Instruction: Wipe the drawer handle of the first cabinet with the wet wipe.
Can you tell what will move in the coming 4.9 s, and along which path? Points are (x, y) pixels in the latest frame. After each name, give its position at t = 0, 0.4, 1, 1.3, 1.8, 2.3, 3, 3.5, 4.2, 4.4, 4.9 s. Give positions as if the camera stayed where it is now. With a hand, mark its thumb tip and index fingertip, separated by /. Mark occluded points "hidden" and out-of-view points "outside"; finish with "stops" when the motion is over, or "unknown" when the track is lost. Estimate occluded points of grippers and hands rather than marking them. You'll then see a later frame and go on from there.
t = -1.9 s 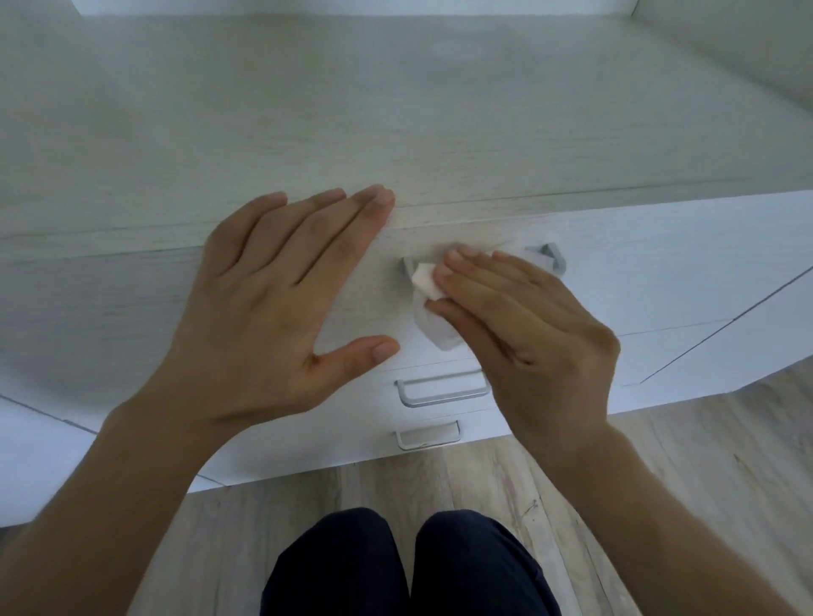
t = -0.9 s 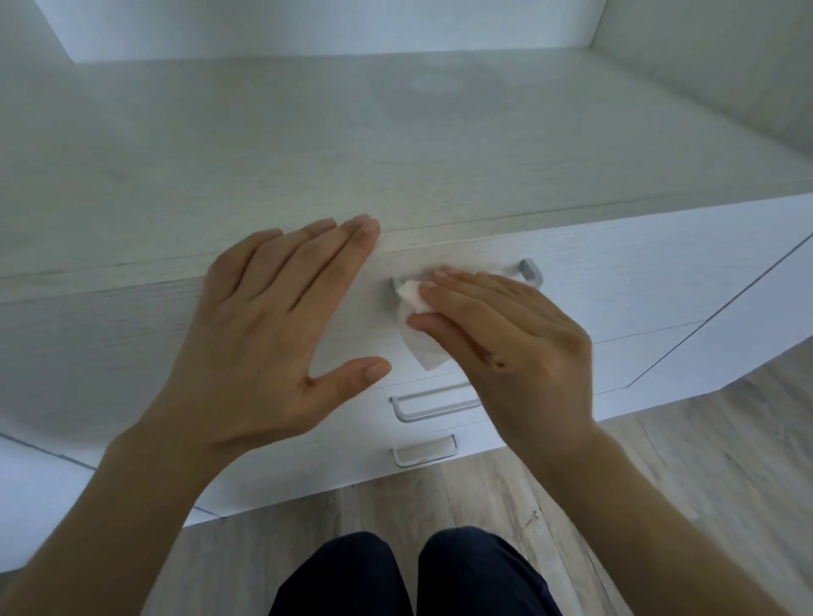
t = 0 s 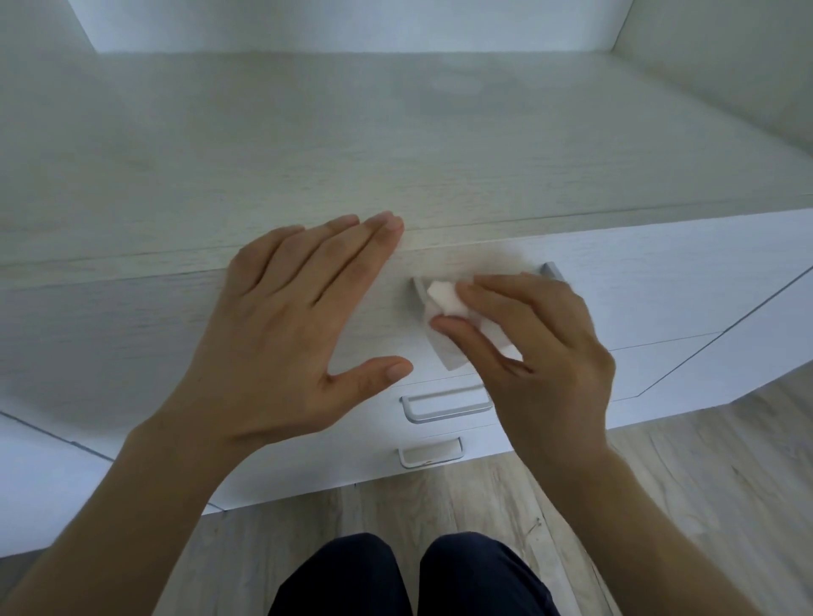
white wet wipe: (447, 307) (448, 305) (457, 307) (476, 304) (509, 299) (565, 362) (457, 398) (425, 398) (425, 399) (412, 402) (433, 411)
left hand: (415, 329)/(381, 223) (417, 330)/(382, 226) (417, 329)/(380, 232) (419, 328)/(380, 229) (418, 329)/(383, 227) (403, 420)/(393, 323) (361, 433)/(353, 364) (360, 437)/(354, 367) stops
right hand: (447, 304)/(467, 285) (444, 303)/(468, 288) (474, 301)/(485, 281) (491, 297)/(505, 280) (526, 302)/(540, 279) (586, 396)/(602, 387) (463, 412)/(467, 400) (436, 416)/(441, 402) (439, 418)/(442, 404) (425, 420)/(428, 406) (439, 415)/(444, 401)

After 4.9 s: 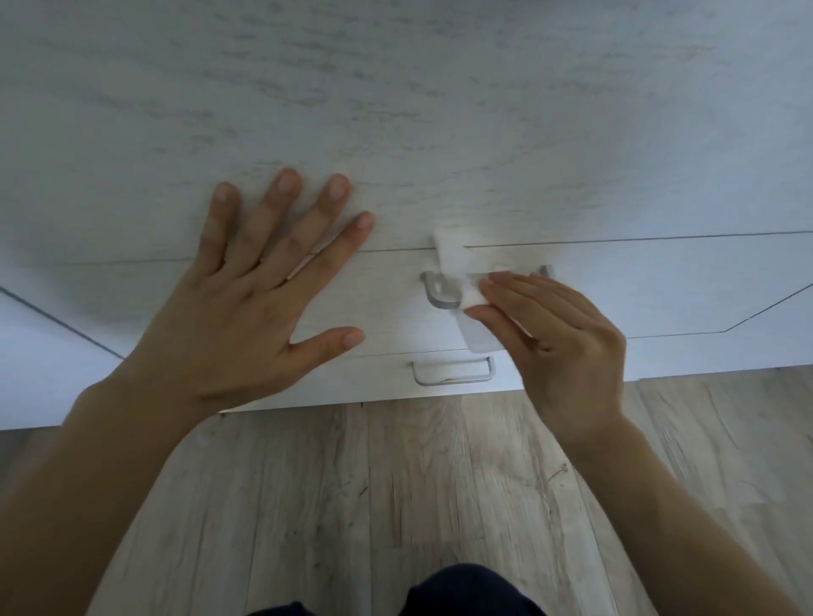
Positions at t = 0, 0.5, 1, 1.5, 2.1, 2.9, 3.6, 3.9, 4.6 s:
white wet wipe: (467, 292) (454, 284) (446, 277) (458, 278) (493, 283) (452, 276) (478, 273) (560, 291) (459, 369)
left hand: (365, 315)/(363, 204) (366, 317)/(365, 204) (365, 315)/(362, 203) (366, 313)/(362, 204) (368, 315)/(367, 200) (368, 313)/(362, 202) (367, 316)/(363, 204) (374, 315)/(364, 206) (384, 379)/(395, 328)
right hand: (475, 297)/(483, 281) (455, 293)/(473, 287) (439, 299)/(457, 290) (462, 298)/(474, 285) (490, 292)/(503, 279) (452, 301)/(459, 280) (490, 308)/(491, 284) (564, 322)/(573, 303) (465, 387)/(465, 369)

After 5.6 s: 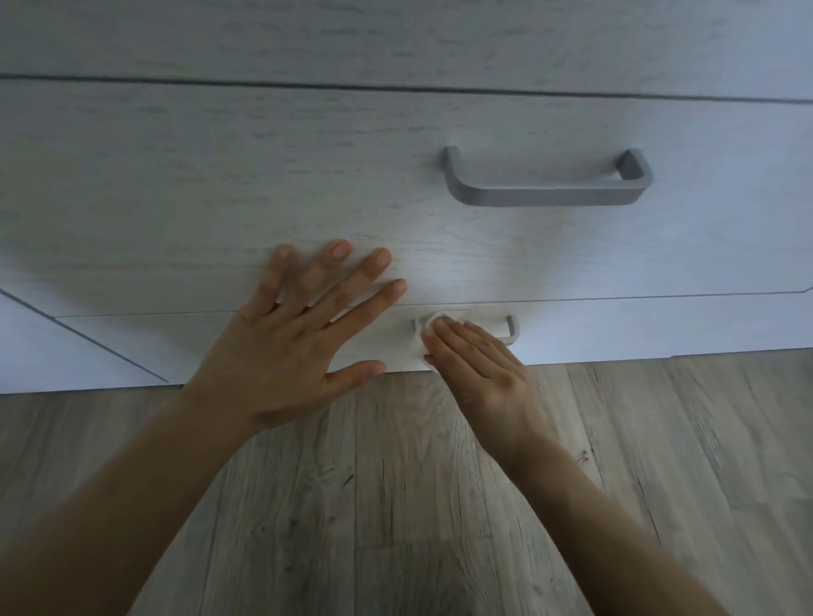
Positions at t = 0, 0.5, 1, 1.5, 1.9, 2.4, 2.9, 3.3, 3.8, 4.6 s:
white wet wipe: (427, 330) (439, 340) (450, 350) (417, 344) (424, 344) (442, 341) (480, 337) (519, 327) hidden hidden
left hand: (382, 349)/(393, 266) (379, 350)/(390, 266) (379, 349)/(391, 266) (382, 348)/(392, 264) (383, 350)/(394, 268) (383, 351)/(393, 269) (377, 354)/(387, 269) (359, 355)/(376, 270) unknown
right hand: (439, 356)/(432, 329) (457, 356)/(450, 329) (459, 346)/(460, 326) (418, 339)/(429, 333) (413, 335)/(434, 338) (433, 343)/(450, 337) (483, 343)/(487, 333) (537, 328)/(531, 316) unknown

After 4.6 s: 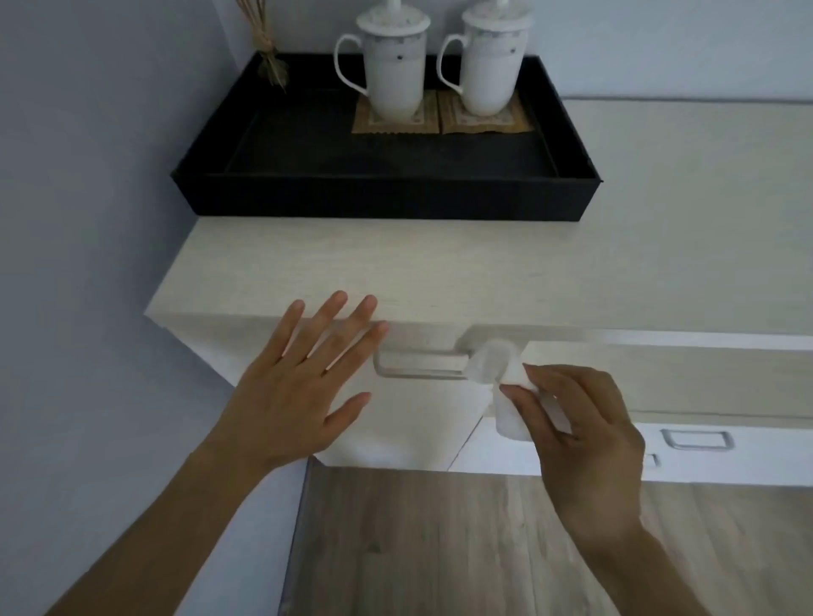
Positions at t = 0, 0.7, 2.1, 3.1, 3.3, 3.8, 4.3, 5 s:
white wet wipe: (508, 385) (446, 376) (409, 369) (430, 382) (374, 372) (379, 371) (407, 393) (434, 390)
right hand: (517, 382)/(524, 371) (458, 381)/(460, 362) (416, 374)/(420, 368) (431, 381)/(431, 365) (375, 375)/(378, 362) (382, 369)/(387, 363) (409, 368)/(418, 366) (446, 372)/(444, 367)

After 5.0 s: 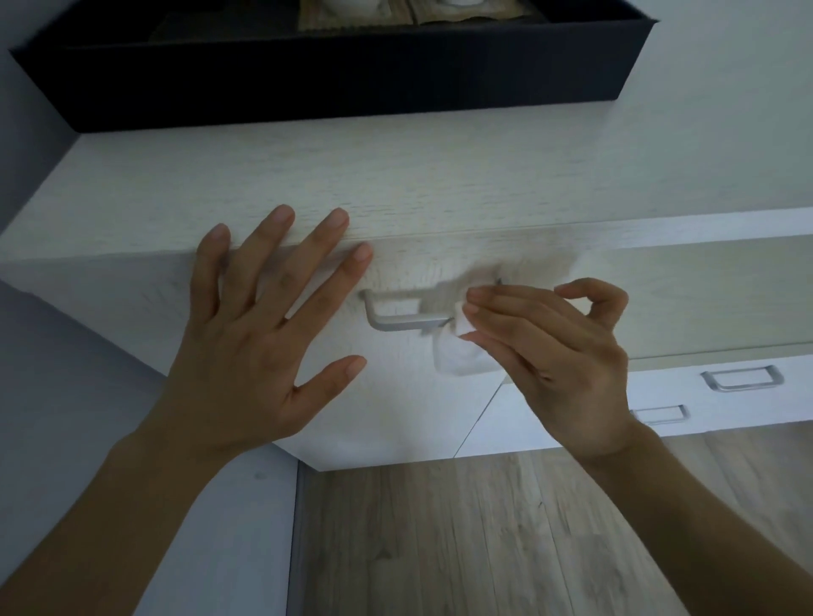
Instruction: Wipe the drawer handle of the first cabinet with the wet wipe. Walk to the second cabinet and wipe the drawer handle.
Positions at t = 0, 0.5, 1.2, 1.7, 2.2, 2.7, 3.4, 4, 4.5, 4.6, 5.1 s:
white wet wipe: (457, 340) (399, 347) (571, 339) hidden hidden hidden hidden hidden hidden hidden hidden
right hand: (472, 312)/(467, 306) (405, 320)/(405, 312) (607, 335)/(601, 325) unknown

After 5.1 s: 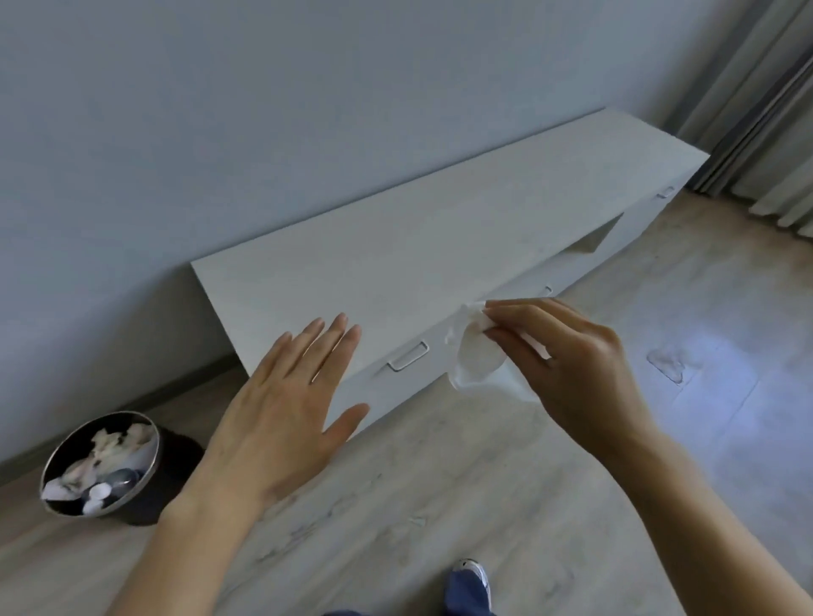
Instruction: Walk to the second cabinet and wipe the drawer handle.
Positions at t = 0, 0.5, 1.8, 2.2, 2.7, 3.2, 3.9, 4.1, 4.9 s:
white wet wipe: (480, 353) (420, 374) (400, 359) (395, 376) (396, 374) (402, 368) (398, 372) (406, 363) (400, 369)
left hand: (365, 395)/(350, 327) (379, 398)/(368, 364) stops
right hand: (494, 326)/(489, 315) (425, 367)/(424, 360) (408, 370)/(403, 360) (396, 369)/(393, 363) (390, 365)/(394, 359) (402, 362)/(400, 355) (389, 367)/(398, 364) (404, 362)/(407, 358) (398, 367)/(398, 358)

